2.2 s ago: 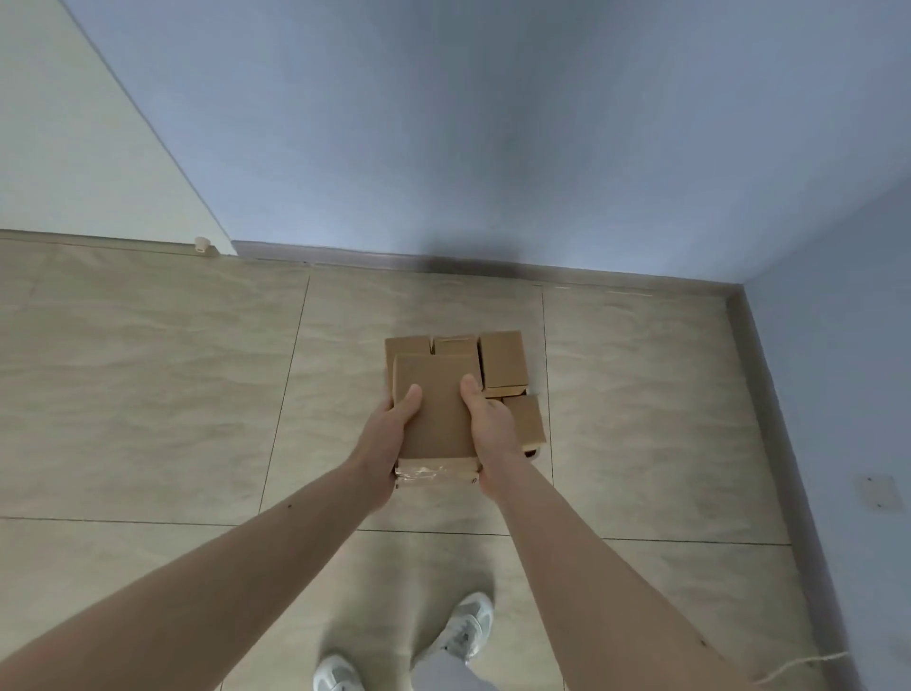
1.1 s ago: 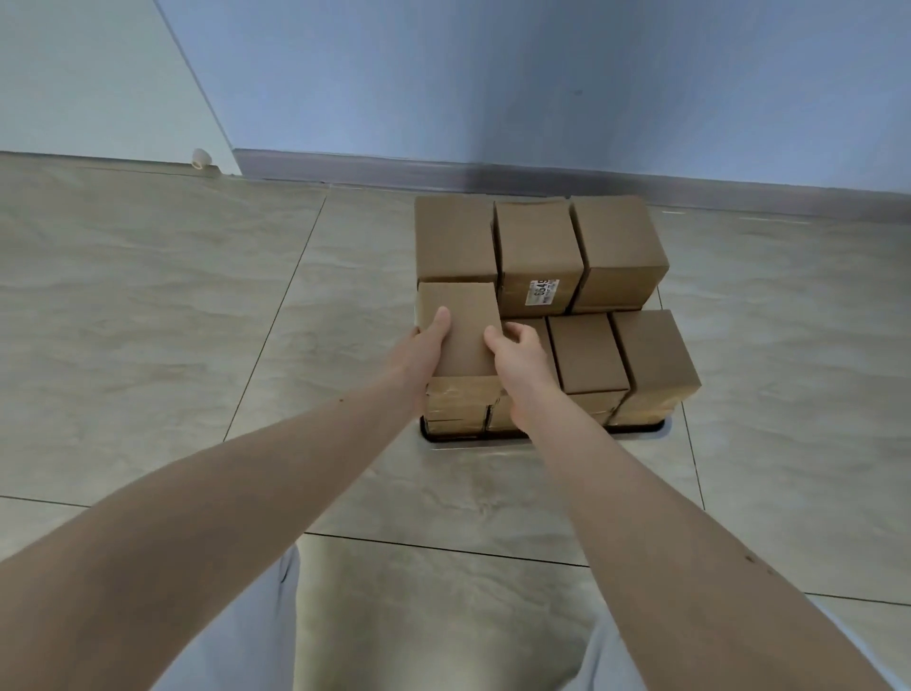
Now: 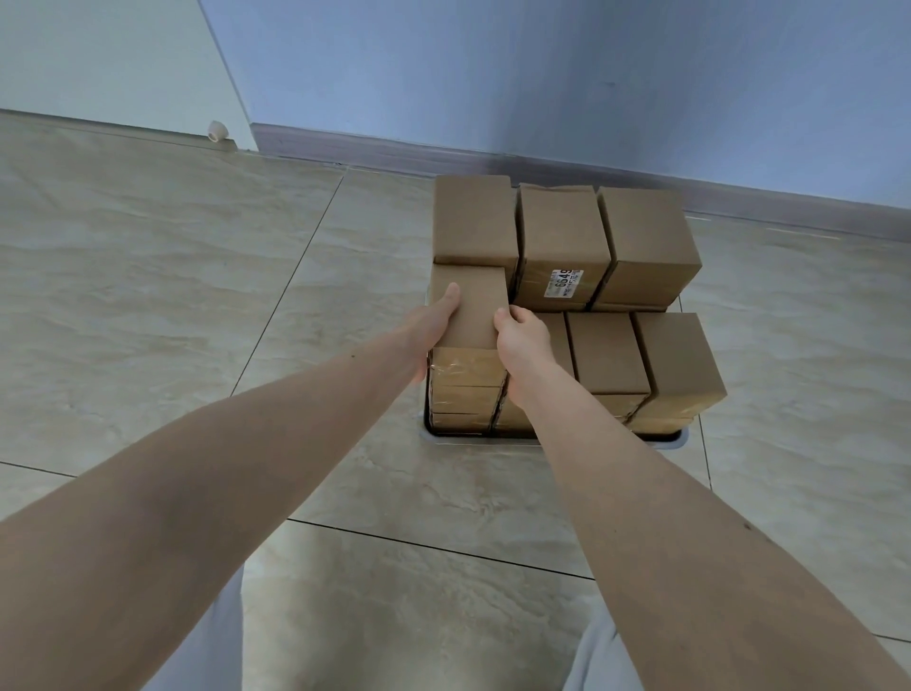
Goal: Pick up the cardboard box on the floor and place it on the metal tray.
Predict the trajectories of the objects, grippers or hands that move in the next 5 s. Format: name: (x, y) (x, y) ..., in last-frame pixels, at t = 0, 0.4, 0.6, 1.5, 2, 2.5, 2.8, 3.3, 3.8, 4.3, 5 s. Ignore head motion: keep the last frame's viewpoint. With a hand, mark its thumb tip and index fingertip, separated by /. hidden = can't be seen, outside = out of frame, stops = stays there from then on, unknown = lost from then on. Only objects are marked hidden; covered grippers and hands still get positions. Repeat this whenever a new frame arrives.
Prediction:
taped brown cardboard box: (468, 321) (468, 323) (469, 331) (472, 342) stops
left hand: (463, 283)/(470, 319) (463, 288)/(467, 320) (463, 290)/(456, 321) outside/(172, 103) unknown
right hand: (497, 311)/(501, 307) (508, 304)/(519, 306) (516, 300)/(526, 302) outside/(402, 50) unknown

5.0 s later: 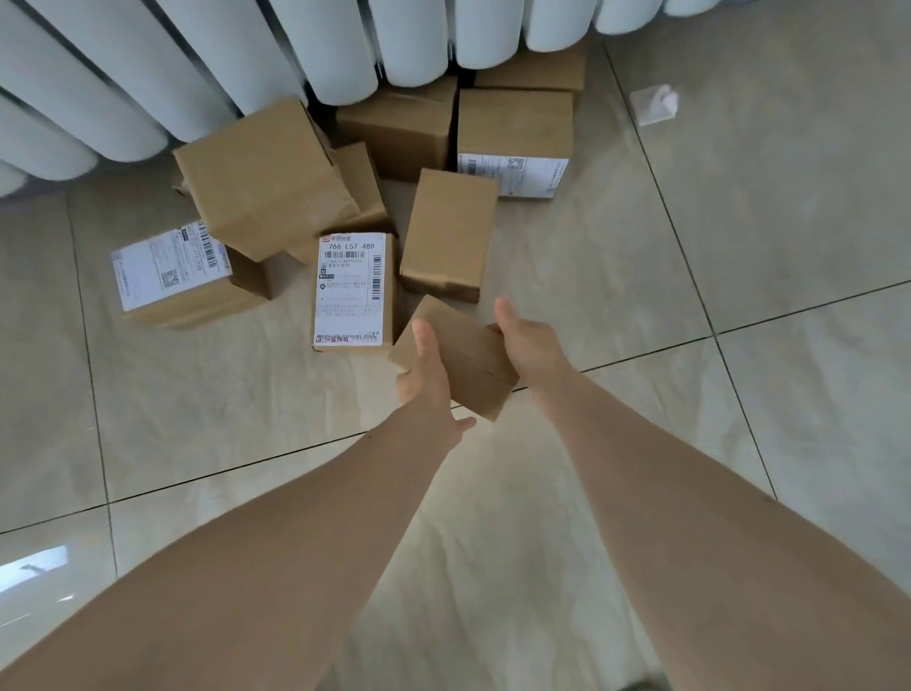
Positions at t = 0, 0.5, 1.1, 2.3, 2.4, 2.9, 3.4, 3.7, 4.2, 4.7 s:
plain brown cardboard box: (460, 356) (521, 359) hidden hidden hidden hidden hidden hidden hidden hidden
left hand: (425, 314)/(431, 359) (475, 257)/(499, 328) unknown
right hand: (497, 299)/(484, 343) (604, 277)/(573, 332) unknown

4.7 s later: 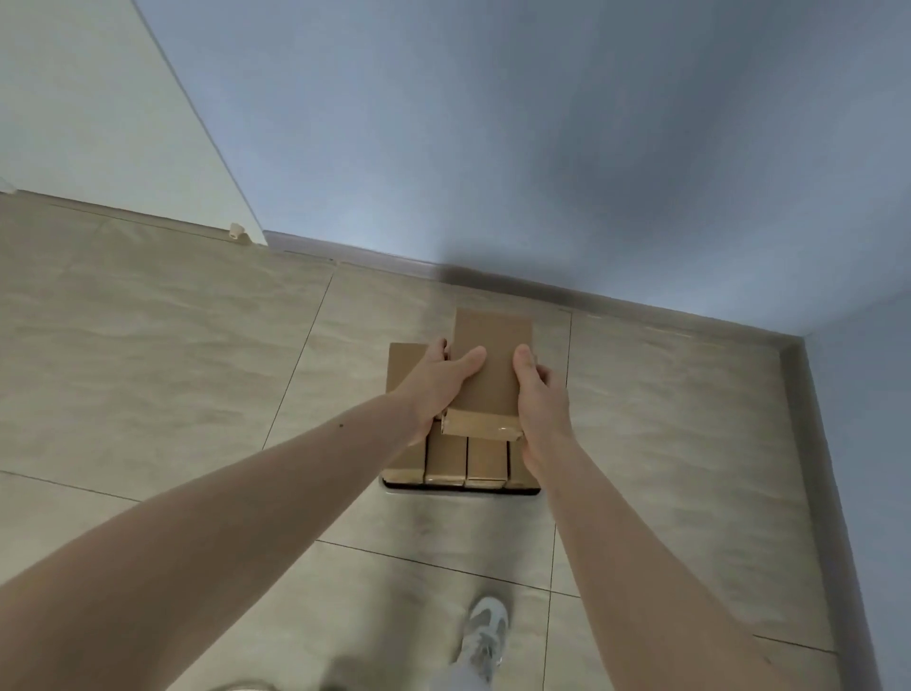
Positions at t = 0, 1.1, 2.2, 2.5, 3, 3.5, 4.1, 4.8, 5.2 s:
plain brown cardboard box: (487, 370) (435, 505) (436, 498) (436, 497) (436, 503) (423, 491) (423, 491) hidden hidden
left hand: (487, 351)/(466, 346) (445, 448)/(427, 421) (437, 455)/(417, 422) (437, 455)/(417, 422) (435, 450)/(417, 422) (411, 447)/(386, 429) (221, 385)/(198, 378) outside outside
right hand: (519, 351)/(518, 368) (464, 443)/(465, 449) (463, 444)/(468, 441) (464, 442)/(470, 438) (471, 441)/(468, 446) (445, 448)/(453, 436) (281, 358)/(302, 342) outside outside

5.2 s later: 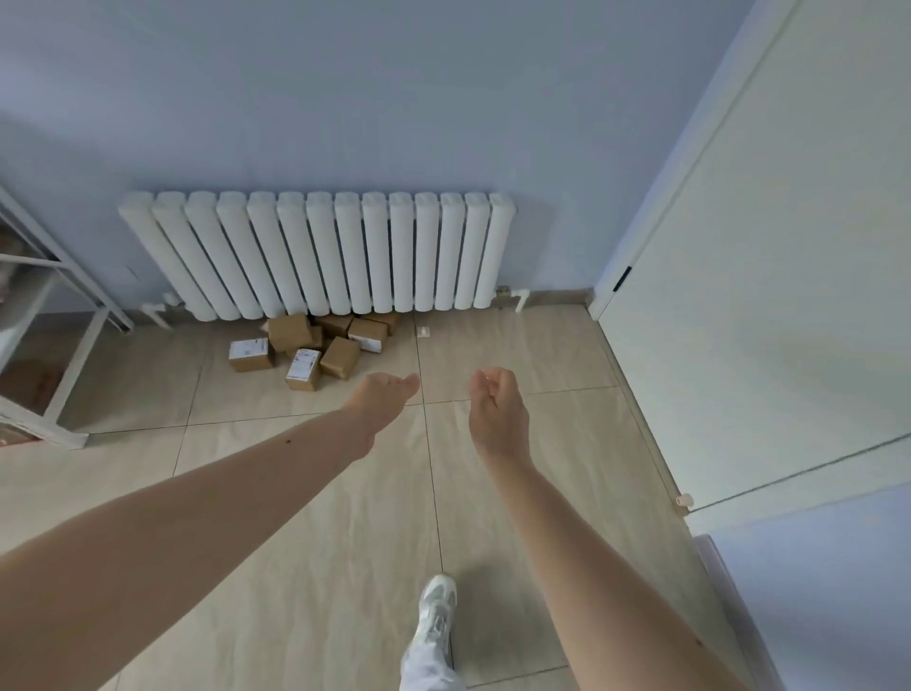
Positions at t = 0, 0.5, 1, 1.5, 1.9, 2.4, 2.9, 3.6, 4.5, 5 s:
plain brown cardboard box: (289, 332) (289, 332) (289, 332) (289, 332) (288, 331) (292, 335) (297, 296) (311, 195) (357, 315) (487, 686)
left hand: (413, 374)/(405, 394) (317, 292)/(314, 303) (255, 284)/(252, 292) (261, 302)/(262, 313) (274, 315)/(269, 318) (281, 317)/(276, 330) (291, 274)/(297, 286) (297, 157)/(313, 172) (345, 240)/(365, 276) (509, 636)/(523, 654)
right hand: (480, 371)/(480, 373) (357, 270)/(363, 277) (302, 267)/(302, 274) (300, 302)/(298, 306) (294, 312)/(311, 326) (295, 317)/(314, 329) (297, 270)/(324, 276) (321, 171)/(340, 190) (377, 302)/(394, 315) outside

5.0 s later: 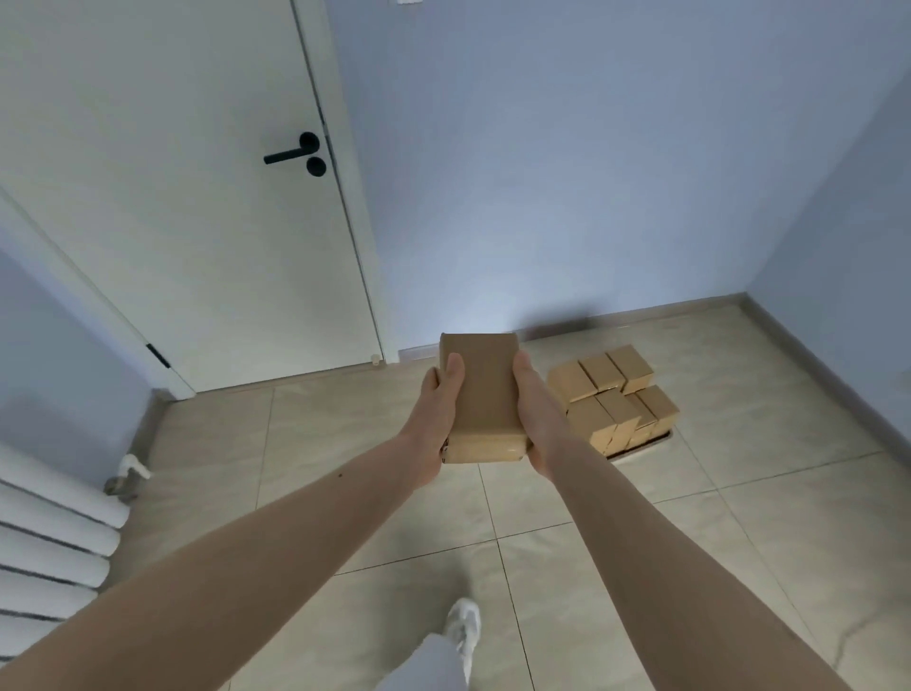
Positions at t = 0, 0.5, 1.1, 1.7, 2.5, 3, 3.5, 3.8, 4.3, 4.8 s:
plain brown cardboard box: (481, 396) (633, 303) (714, 263) (720, 307) (667, 393) (657, 402) stops
left hand: (457, 352)/(466, 365) (622, 264)/(613, 285) (701, 235)/(690, 253) (699, 291)/(687, 308) (660, 385)/(632, 377) (647, 394)/(624, 388) stops
right hand: (519, 353)/(493, 371) (666, 259)/(635, 292) (733, 239)/(717, 265) (727, 296)/(712, 308) (670, 382)/(665, 390) (657, 389)/(653, 397) (655, 392)/(651, 398) (652, 396)/(651, 398) (648, 394)/(648, 394) (653, 394)/(657, 401)

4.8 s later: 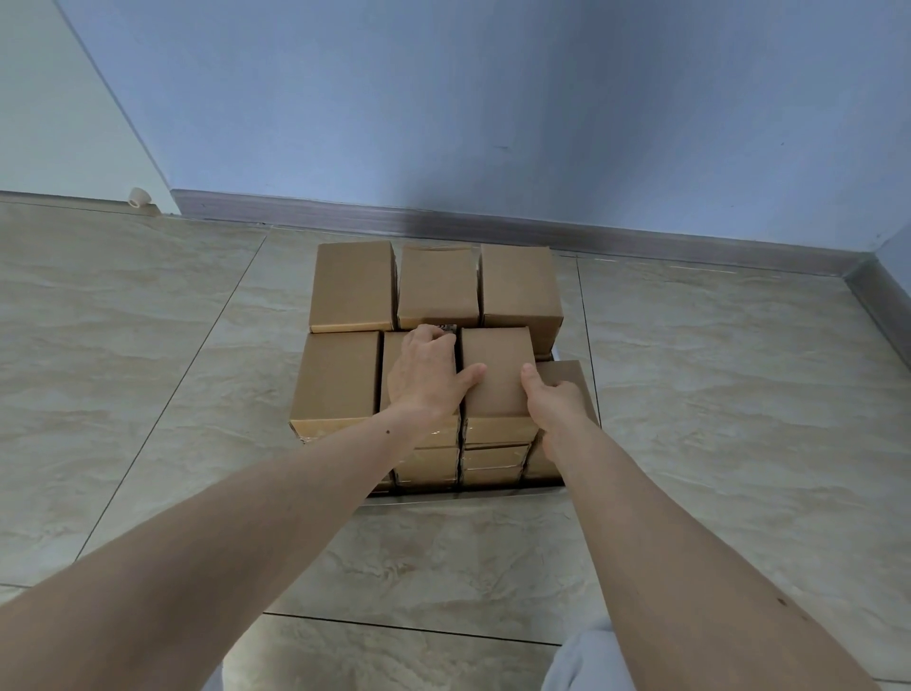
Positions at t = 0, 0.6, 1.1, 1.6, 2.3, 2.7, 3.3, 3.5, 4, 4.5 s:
plain brown cardboard box: (498, 382) (509, 314) (509, 314) hidden hidden hidden hidden hidden hidden hidden
left hand: (482, 360)/(452, 338) (415, 303)/(386, 293) outside unknown
right hand: (528, 363)/(548, 387) (530, 331)/(558, 337) outside unknown

